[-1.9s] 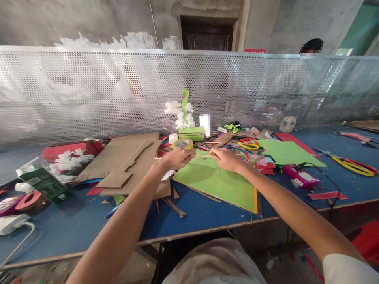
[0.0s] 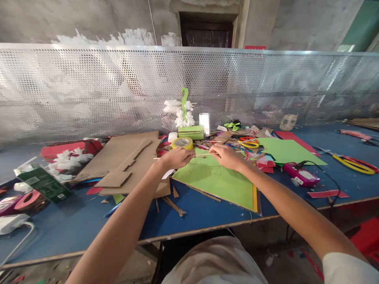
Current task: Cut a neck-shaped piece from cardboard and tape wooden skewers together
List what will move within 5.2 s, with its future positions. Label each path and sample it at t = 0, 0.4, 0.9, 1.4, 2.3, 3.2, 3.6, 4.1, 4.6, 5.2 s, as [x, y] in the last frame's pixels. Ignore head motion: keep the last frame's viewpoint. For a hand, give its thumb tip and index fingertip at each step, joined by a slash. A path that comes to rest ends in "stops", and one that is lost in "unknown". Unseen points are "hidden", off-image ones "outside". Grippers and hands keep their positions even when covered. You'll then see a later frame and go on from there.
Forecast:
long wooden skewer: [198, 155] [198, 155] [198, 155] [199, 155] [199, 155] [199, 157] [199, 160] [198, 164] stops
left hand: [192, 157]/[193, 160] [192, 157]/[192, 161] [193, 157]/[192, 162] [193, 157]/[193, 161] [193, 156]/[192, 160] [192, 158]/[193, 162] [190, 162]/[193, 165] stops
right hand: [213, 154]/[211, 155] [214, 154]/[211, 155] [215, 154]/[211, 156] [215, 154]/[212, 155] [214, 154]/[211, 156] [213, 156]/[211, 158] [211, 160]/[210, 162] [210, 163]/[208, 165] stops

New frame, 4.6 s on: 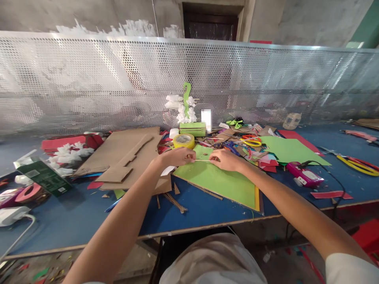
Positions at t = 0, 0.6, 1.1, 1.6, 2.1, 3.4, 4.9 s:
right hand: [211, 161]/[210, 163] [212, 161]/[211, 162] [212, 161]/[211, 162] [211, 162]/[211, 162] [211, 162]/[211, 163] [190, 139]/[190, 140] [187, 134]/[187, 123]

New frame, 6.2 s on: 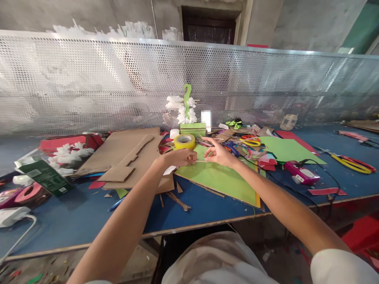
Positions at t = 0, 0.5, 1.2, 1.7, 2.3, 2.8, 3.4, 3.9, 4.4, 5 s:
long wooden skewer: [200, 162] [200, 161] [199, 162] [200, 162] [200, 160] [200, 160] [200, 159] [200, 159] [200, 155] [199, 152]
left hand: [194, 163]/[193, 164] [194, 163]/[193, 164] [195, 163]/[193, 163] [199, 162]/[192, 163] [200, 160]/[193, 162] [200, 159]/[194, 162] [199, 159]/[194, 162] [199, 158]/[194, 161] [199, 156]/[194, 156] [201, 153]/[200, 152]
right hand: [205, 160]/[202, 139] [205, 161]/[204, 140] [205, 161]/[203, 140] [205, 160]/[203, 140] [205, 159]/[203, 139] [208, 160]/[201, 141] [210, 159]/[201, 140] [209, 158]/[202, 139] [210, 157]/[204, 136] [211, 154]/[207, 133]

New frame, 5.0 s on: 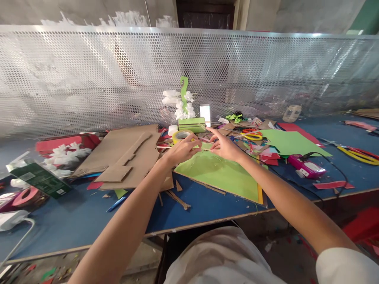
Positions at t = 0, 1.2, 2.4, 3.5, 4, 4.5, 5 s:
long wooden skewer: [198, 148] [199, 149] [200, 149] [200, 144] [200, 140] [199, 138] [198, 138]
small green paper strip: [206, 146] [207, 145] [207, 145] [207, 144] [206, 140] [204, 138] [203, 137]
left hand: [200, 149]/[199, 148] [202, 149]/[205, 150] [202, 149]/[208, 150] [202, 146]/[207, 147] [200, 141]/[206, 142] [198, 138]/[204, 138] [198, 138]/[203, 139]
right hand: [211, 150]/[206, 128] [212, 149]/[205, 127] [212, 150]/[209, 122] [211, 146]/[207, 144] [212, 140]/[207, 141] [211, 136]/[203, 137] [211, 136]/[202, 139]

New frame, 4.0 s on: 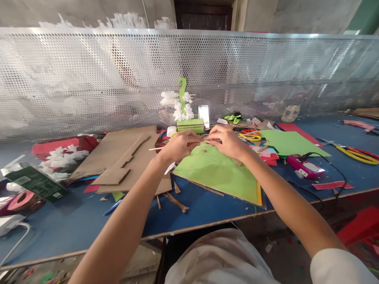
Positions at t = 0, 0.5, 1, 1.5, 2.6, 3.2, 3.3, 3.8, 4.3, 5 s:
long wooden skewer: [198, 141] [197, 140] [196, 139] [195, 139] [192, 125] [192, 124] [192, 124] [190, 124] stops
small green paper strip: [204, 141] [202, 139] [201, 138] [200, 138] [197, 121] stops
left hand: [198, 142]/[204, 143] [196, 140]/[202, 139] [195, 140]/[200, 140] [198, 139]/[200, 144] [193, 120]/[191, 126] [193, 120]/[193, 124] [195, 120]/[196, 125] [195, 123]/[197, 127] [196, 122]/[195, 127] [194, 121]/[193, 128]
right hand: [210, 141]/[205, 142] [208, 137]/[201, 138] [209, 137]/[200, 141] [208, 138]/[200, 143] [203, 123]/[200, 127] stops

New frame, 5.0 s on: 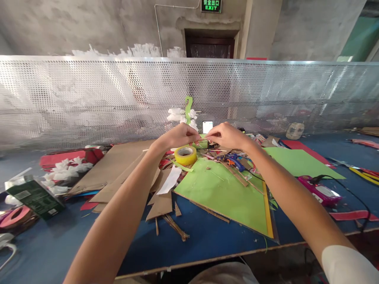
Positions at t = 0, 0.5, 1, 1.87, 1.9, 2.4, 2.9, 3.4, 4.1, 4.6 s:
long wooden skewer: [194, 140] [194, 141] [193, 140] [189, 136] [189, 136] [199, 133] [197, 131] [195, 130] stops
small green paper strip: [203, 138] [203, 138] [202, 138] [197, 136] stops
left hand: [199, 138]/[198, 145] [200, 139]/[199, 146] [202, 140]/[200, 146] [192, 138]/[193, 139] [191, 137]/[192, 138] [194, 136]/[194, 138] [195, 133]/[194, 137] [197, 133]/[196, 136] [193, 133]/[194, 135] [192, 132]/[194, 133]
right hand: [208, 139]/[205, 142] [207, 138]/[204, 142] [207, 140]/[205, 143] [206, 133]/[207, 135] [206, 133]/[207, 136] [199, 136]/[199, 137] [220, 146]/[216, 141] [194, 143]/[197, 144] [193, 143]/[193, 139] [192, 140]/[193, 136]

